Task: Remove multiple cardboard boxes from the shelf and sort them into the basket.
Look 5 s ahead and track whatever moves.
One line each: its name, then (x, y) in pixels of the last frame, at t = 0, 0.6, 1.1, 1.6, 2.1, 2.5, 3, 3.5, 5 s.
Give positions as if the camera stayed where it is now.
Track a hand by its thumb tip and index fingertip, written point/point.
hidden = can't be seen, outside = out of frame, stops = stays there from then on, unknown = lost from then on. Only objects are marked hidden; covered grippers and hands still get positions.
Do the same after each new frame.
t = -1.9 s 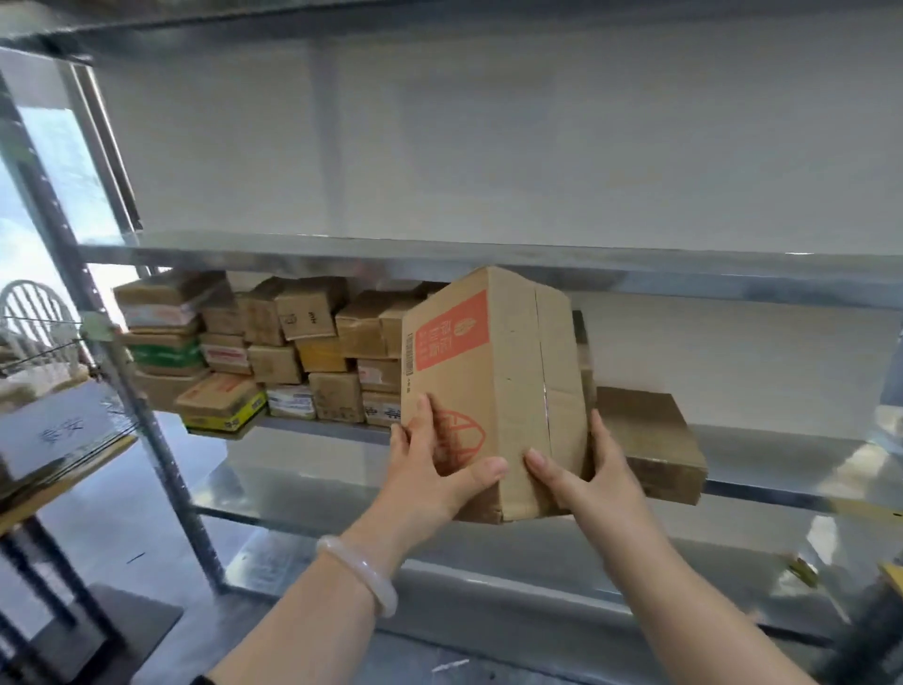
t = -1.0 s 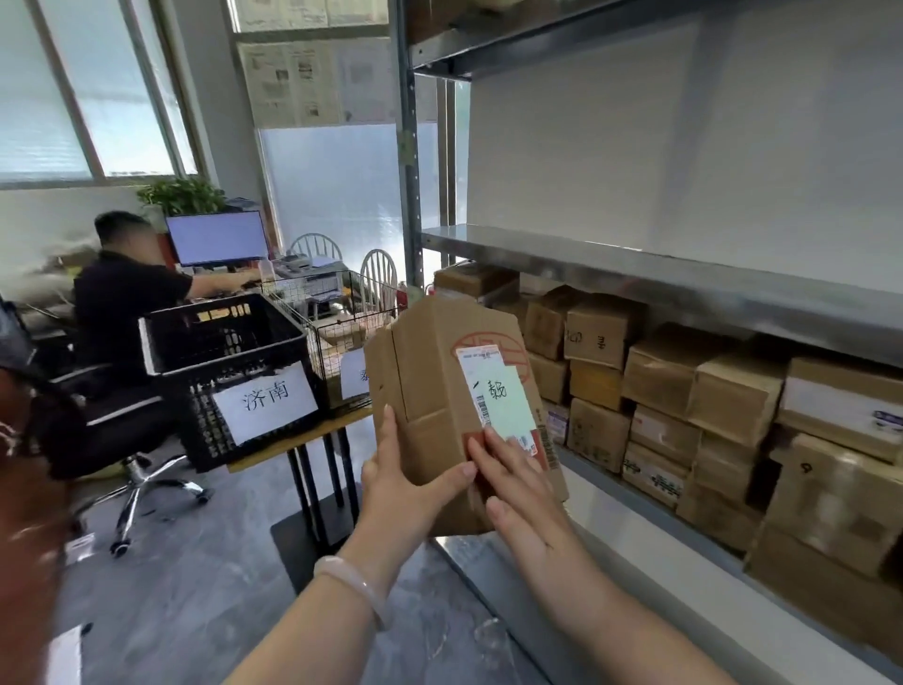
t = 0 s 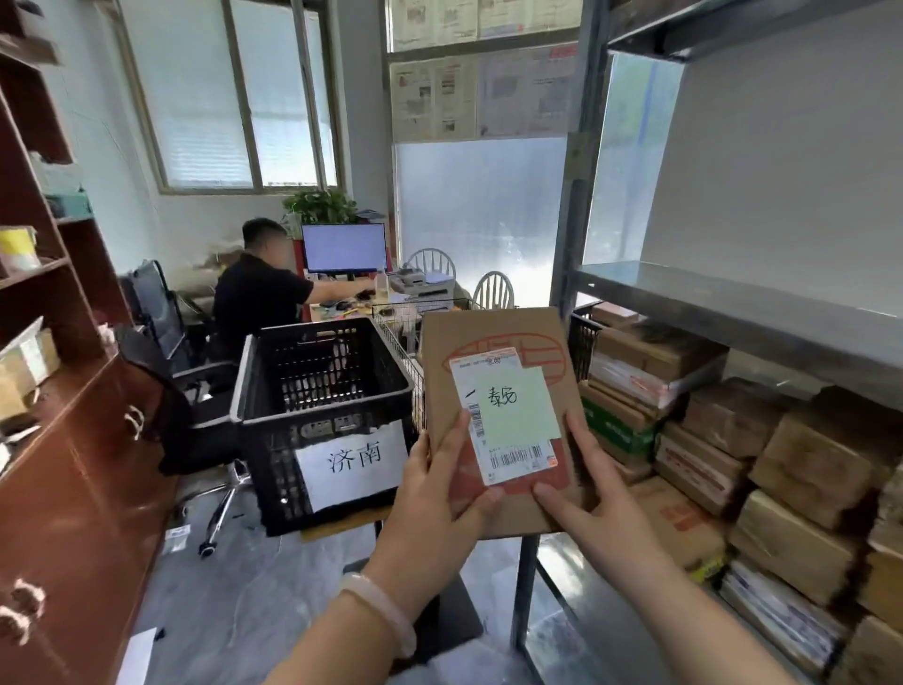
cardboard box with red print and green note: (501, 419) (435, 259) (463, 289) (475, 340) (488, 366) (482, 387) (474, 364) (474, 364) hidden
left hand: (497, 482)/(465, 406) (432, 300)/(413, 253) (467, 310)/(445, 285) (477, 347)/(451, 333) (494, 373)/(463, 358) (482, 387)/(475, 386) (481, 342)/(480, 319) (544, 374)/(569, 351) unknown
right hand: (536, 490)/(569, 412) (457, 298)/(483, 252) (478, 307)/(490, 277) (481, 342)/(495, 326) (497, 368)/(504, 351) (491, 391)/(493, 378) (479, 341)/(496, 318) (541, 367)/(594, 340) unknown

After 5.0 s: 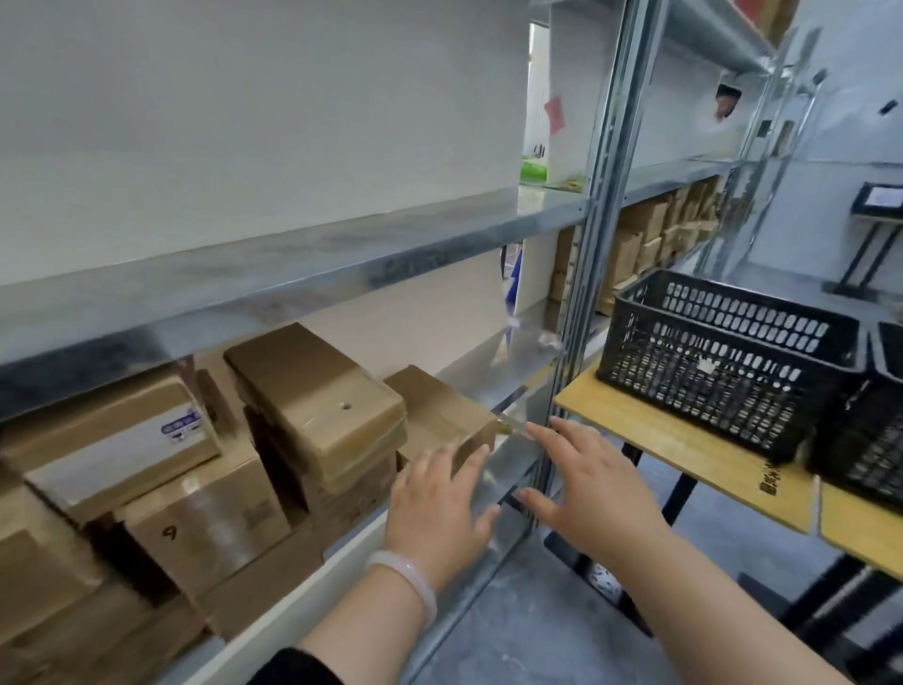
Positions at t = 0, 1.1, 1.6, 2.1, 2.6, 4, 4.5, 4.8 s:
cardboard box with yellow tape and pink note: (440, 417) (433, 408) (483, 377) (580, 369) hidden hidden hidden hidden
left hand: (496, 494)/(483, 433) (457, 430)/(423, 416) (488, 409)/(451, 386) (582, 438)/(568, 383) unknown
right hand: (516, 483)/(528, 410) (464, 417)/(460, 407) (521, 399)/(510, 380) (645, 388)/(606, 359) outside/(398, 642) unknown

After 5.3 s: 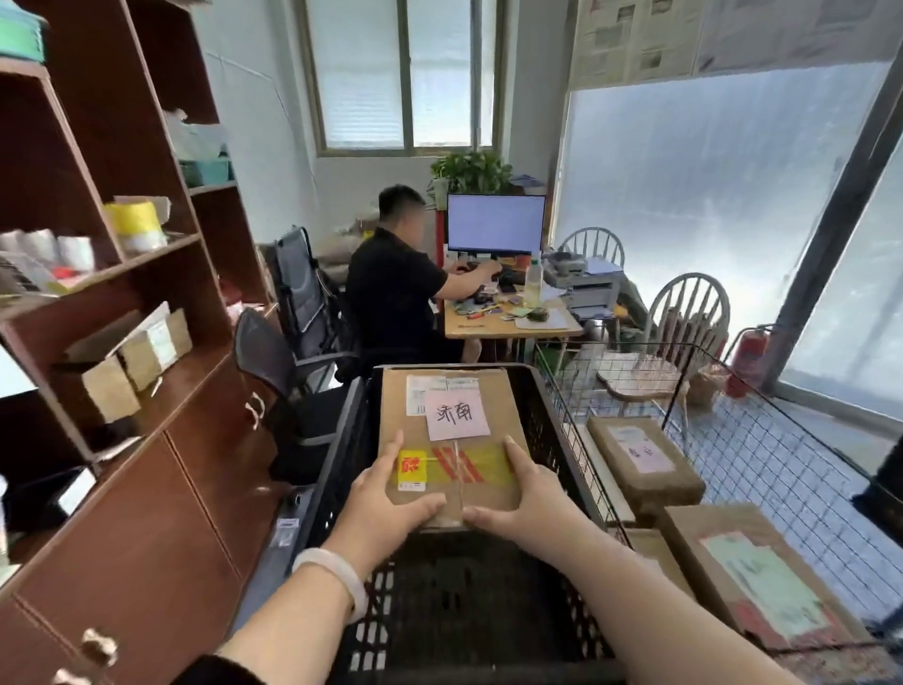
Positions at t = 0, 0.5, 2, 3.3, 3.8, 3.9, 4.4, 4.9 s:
cardboard box with yellow tape and pink note: (451, 445) (459, 460) (473, 499) stops
left hand: (443, 500)/(400, 428) (455, 505)/(422, 459) (768, 626)/(787, 508) unknown
right hand: (461, 510)/(508, 431) (461, 506)/(502, 451) (743, 669)/(870, 597) unknown

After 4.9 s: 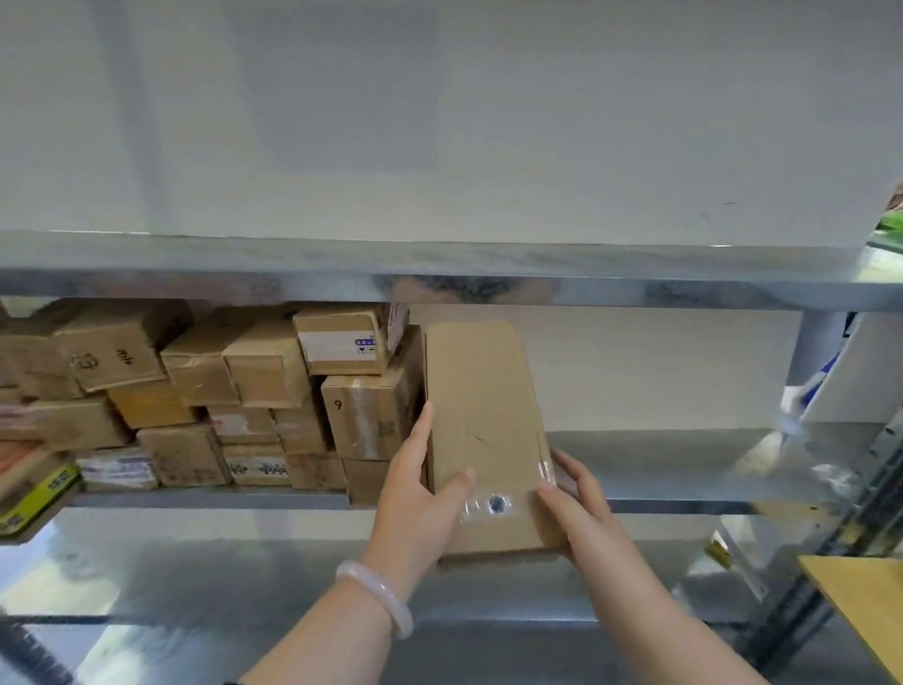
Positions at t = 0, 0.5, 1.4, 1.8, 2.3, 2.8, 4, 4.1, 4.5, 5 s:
long cardboard box with blue note: (488, 435) (307, 441) outside outside outside outside outside outside outside outside
left hand: (469, 468)/(430, 399) (305, 491)/(200, 418) outside outside outside outside outside outside outside outside
right hand: (530, 482)/(544, 447) (289, 542)/(341, 427) outside outside outside outside outside outside outside outside

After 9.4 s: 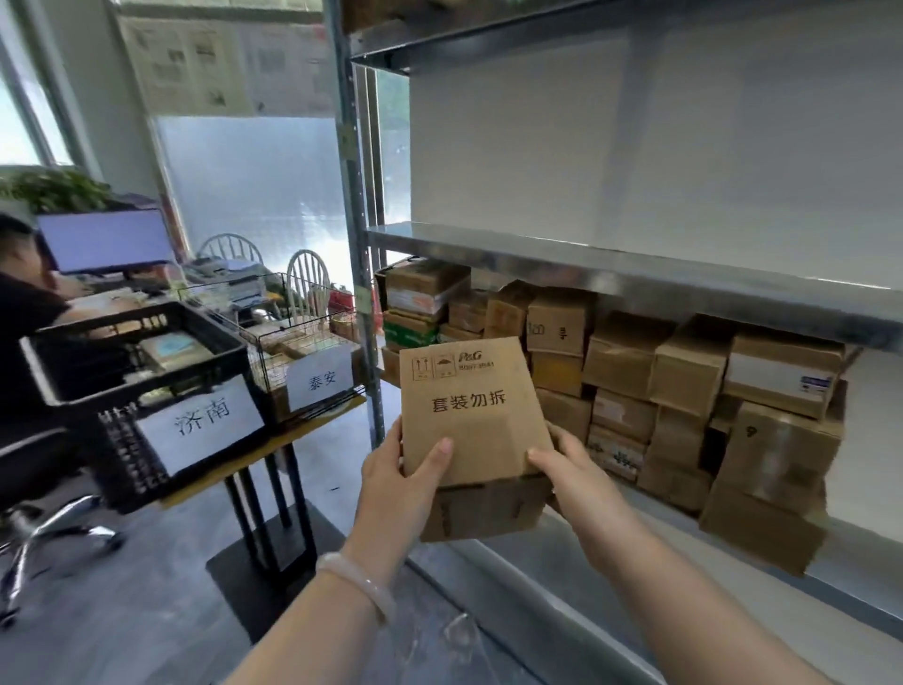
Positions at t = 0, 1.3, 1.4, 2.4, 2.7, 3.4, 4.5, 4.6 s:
Procter & Gamble cardboard box: (474, 435) (379, 355) (369, 351) (178, 284) (150, 281) (184, 251) (238, 284) (235, 294)
left hand: (460, 428)/(437, 405) (372, 342)/(333, 337) (358, 353)/(320, 330) (179, 301)/(142, 270) (149, 298)/(112, 266) (175, 255)/(155, 236) (210, 274)/(205, 274) (205, 276)/(198, 274)
right hand: (528, 443)/(536, 414) (417, 349)/(411, 343) (408, 352)/(401, 342) (220, 297)/(209, 273) (174, 316)/(180, 270) (212, 276)/(209, 246) (251, 288)/(251, 277) (245, 295)/(246, 284)

